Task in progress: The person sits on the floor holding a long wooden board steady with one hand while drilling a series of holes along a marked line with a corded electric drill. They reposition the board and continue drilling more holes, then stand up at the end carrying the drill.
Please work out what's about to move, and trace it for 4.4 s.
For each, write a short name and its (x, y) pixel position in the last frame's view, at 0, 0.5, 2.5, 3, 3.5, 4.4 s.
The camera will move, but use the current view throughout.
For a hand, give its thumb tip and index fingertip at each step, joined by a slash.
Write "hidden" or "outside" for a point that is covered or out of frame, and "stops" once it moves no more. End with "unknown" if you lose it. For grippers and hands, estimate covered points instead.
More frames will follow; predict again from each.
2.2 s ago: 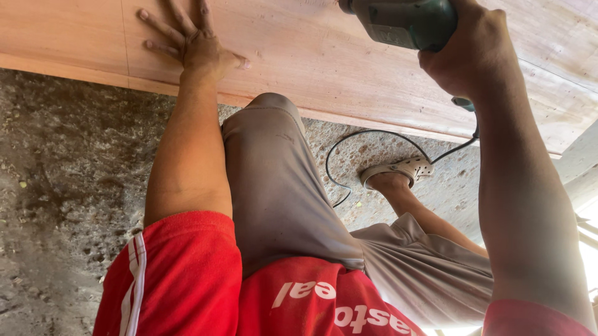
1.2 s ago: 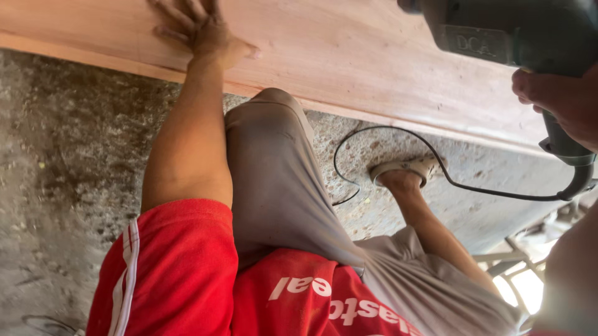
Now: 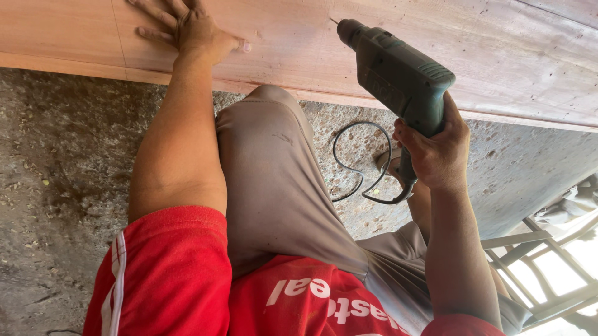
green corded electric drill: (404, 79) (401, 73) (394, 121) (385, 121) (387, 116) (372, 99)
right hand: (401, 126)/(415, 96) (407, 118)/(423, 85) (393, 167)/(401, 145) (382, 166)/(393, 143) (391, 159)/(407, 134) (395, 140)/(402, 89)

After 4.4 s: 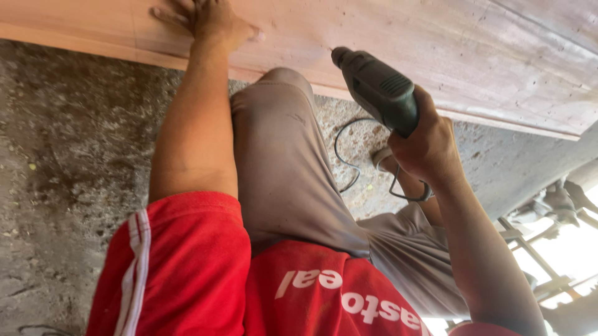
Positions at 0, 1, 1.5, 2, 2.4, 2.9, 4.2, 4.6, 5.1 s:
green corded electric drill: (381, 91) (521, 83) (438, 40) outside outside outside outside outside outside
left hand: (261, 34)/outside (258, 31)/outside (379, 30)/(360, 21) outside outside (164, 20)/outside (168, 23)/outside (171, 22)/outside (174, 22)/outside
right hand: (401, 131)/(410, 82) (490, 183)/(505, 160) (440, 105)/(464, 53) (399, 84)/(434, 12) (312, 19)/outside outside outside outside outside

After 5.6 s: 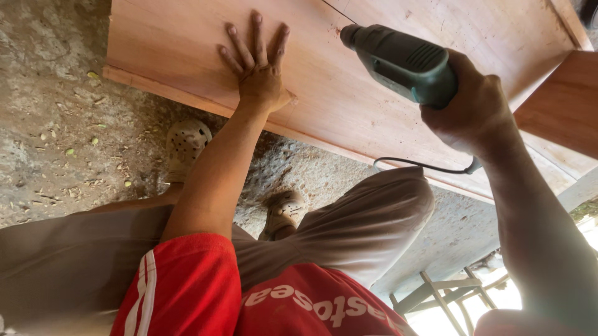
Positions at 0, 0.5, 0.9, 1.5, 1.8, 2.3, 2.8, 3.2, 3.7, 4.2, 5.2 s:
green corded electric drill: (404, 65) (399, 66) (383, 66) (385, 63) (399, 67) (431, 111) (389, 123) (374, 134) (373, 134) (370, 125) (363, 119)
right hand: (428, 95)/(436, 55) (425, 101)/(429, 54) (412, 99)/(414, 51) (406, 107)/(416, 50) (412, 110)/(430, 50) (428, 153)/(449, 113) (389, 171)/(411, 130) (377, 179)/(392, 140) (376, 178)/(395, 138) (388, 167)/(403, 126) (387, 150)/(389, 107)

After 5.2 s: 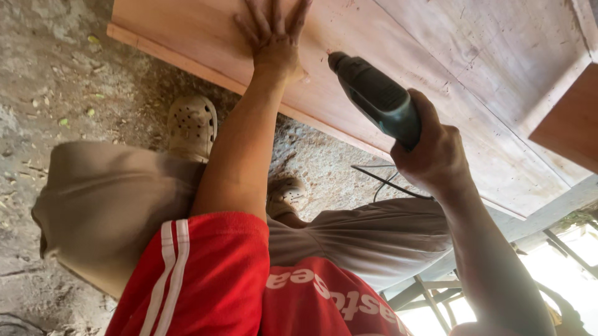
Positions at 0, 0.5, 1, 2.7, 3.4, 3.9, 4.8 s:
green corded electric drill: (381, 99) (376, 98) (394, 137) (349, 145) (341, 140) (339, 136) (426, 152)
left hand: (305, 78)/outside (304, 62)/(298, 3) unknown
right hand: (404, 133)/(410, 87) (393, 142)/(412, 92) (402, 183)/(423, 138) (376, 183)/(376, 142) (363, 176)/(368, 135) (365, 171)/(365, 131) (433, 194)/(463, 152)

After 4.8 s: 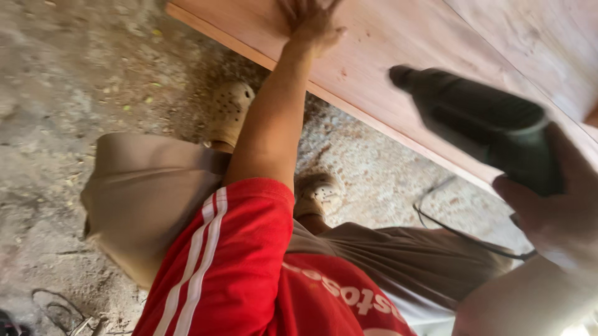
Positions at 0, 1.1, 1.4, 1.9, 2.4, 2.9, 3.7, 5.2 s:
green corded electric drill: (486, 126) outside outside outside outside outside outside outside
right hand: (497, 176)/(537, 123) (324, 43)/outside outside outside outside outside outside outside

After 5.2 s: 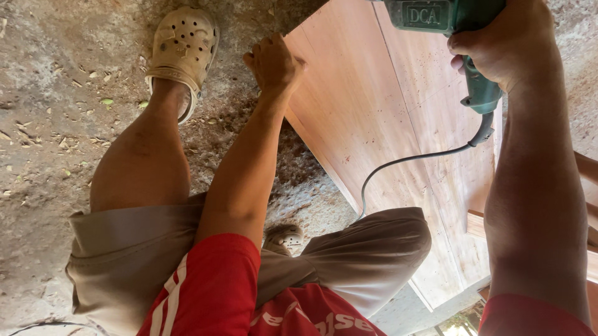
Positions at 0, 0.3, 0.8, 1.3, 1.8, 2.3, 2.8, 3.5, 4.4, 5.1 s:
green corded electric drill: (448, 14) (435, 14) (445, 8) (445, 62) (407, 57) (403, 58) (404, 57) (406, 39) (391, 27) (373, 112)
left hand: (299, 59)/(278, 39) (301, 63)/(278, 38) (308, 65)/(279, 37) (306, 57)/(278, 29) (308, 61)/(281, 30) (305, 60)/(280, 27) (307, 60)/(281, 30) (310, 60)/(280, 30) (305, 59)/(279, 22) (267, 75)/(273, 73)
right hand: (455, 43)/(468, 23) (441, 42)/(455, 24) (467, 44)/(477, 21) (446, 111)/(464, 75) (403, 103)/(419, 61) (401, 102)/(416, 61) (401, 103)/(413, 65) (425, 80)/(430, 41) (417, 75)/(429, 26) (378, 152)/(388, 116)

